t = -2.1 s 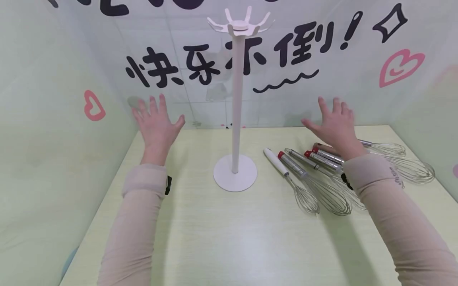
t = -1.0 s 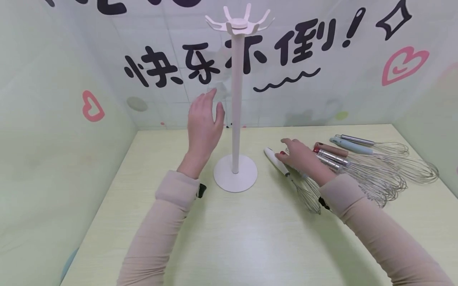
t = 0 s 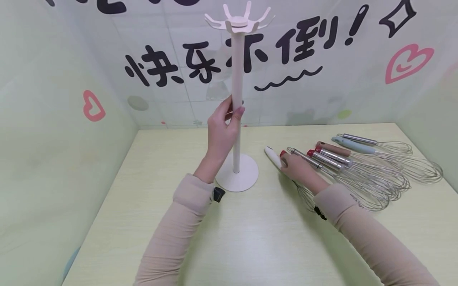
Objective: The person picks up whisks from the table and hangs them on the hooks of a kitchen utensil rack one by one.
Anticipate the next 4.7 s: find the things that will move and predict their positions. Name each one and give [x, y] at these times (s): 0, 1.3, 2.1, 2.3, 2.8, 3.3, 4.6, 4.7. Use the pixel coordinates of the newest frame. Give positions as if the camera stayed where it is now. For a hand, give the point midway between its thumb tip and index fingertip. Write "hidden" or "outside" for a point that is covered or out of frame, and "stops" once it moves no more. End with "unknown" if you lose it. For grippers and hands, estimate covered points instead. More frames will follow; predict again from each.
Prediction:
white-handled whisk: [285, 171] [279, 164] [285, 147] [286, 144] [288, 135] [292, 123] [292, 96] [292, 94]
right hand: [275, 167] [273, 160] [277, 138] [278, 135] [281, 126] [285, 114] [283, 93] [283, 91]

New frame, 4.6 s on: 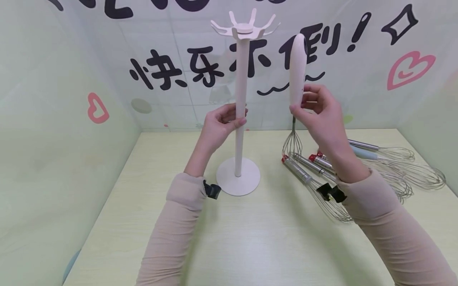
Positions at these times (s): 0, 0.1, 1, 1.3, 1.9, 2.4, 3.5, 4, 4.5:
white-handled whisk: [296, 101] [296, 99] [294, 85] [292, 85] [288, 89] [281, 92] [273, 92] stops
right hand: [287, 97] [287, 96] [285, 85] [283, 84] [278, 88] [272, 92] [265, 100] [268, 116] [278, 125]

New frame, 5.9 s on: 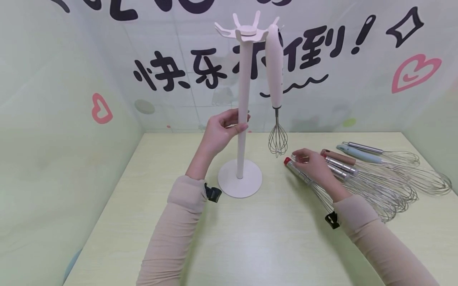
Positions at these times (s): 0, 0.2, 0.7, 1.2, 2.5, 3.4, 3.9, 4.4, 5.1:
steel whisk with red cap: [313, 185] [313, 185] [313, 185] [313, 185] [310, 178] [312, 162] [314, 152] [313, 140] [311, 121]
right hand: [286, 159] [288, 161] [290, 165] [293, 170] [292, 166] [294, 144] [299, 130] [300, 121] [297, 100]

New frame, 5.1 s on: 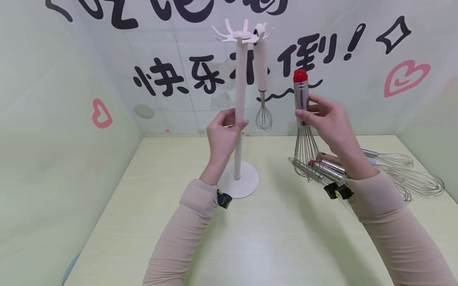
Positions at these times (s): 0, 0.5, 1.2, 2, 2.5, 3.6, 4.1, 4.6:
steel whisk with red cap: [303, 123] [306, 113] [303, 99] [298, 88] [296, 87] [287, 92] [276, 95] [265, 97]
right hand: [291, 104] [294, 84] [290, 69] [283, 61] [281, 59] [270, 65] [263, 72] [255, 79]

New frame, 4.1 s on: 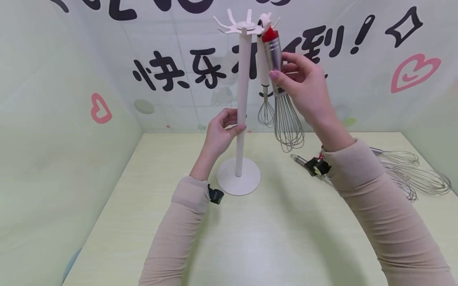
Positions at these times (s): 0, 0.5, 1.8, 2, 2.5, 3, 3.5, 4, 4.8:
steel whisk with red cap: [280, 91] [268, 92] [261, 92] stops
right hand: [266, 65] [258, 73] [267, 83] [275, 89] [290, 108] [301, 132] [304, 150] [310, 160] [310, 168]

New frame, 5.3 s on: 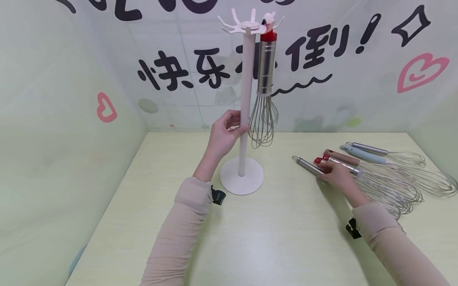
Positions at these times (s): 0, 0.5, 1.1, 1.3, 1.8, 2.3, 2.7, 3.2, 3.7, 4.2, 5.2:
white utensil rack: [245, 103] [245, 103] [245, 103] [246, 103] [246, 103] [246, 103] [246, 103] [249, 104] [252, 104] [255, 106] [256, 106]
slim all-steel whisk: [326, 176] [325, 176] [324, 175] [324, 174] [321, 171] [318, 166] [316, 159] [323, 144] [333, 125] [340, 115] [327, 99]
right hand: [311, 171] [310, 172] [309, 170] [308, 169] [306, 165] [306, 157] [308, 148] [312, 130] [319, 109] [321, 99] [312, 82]

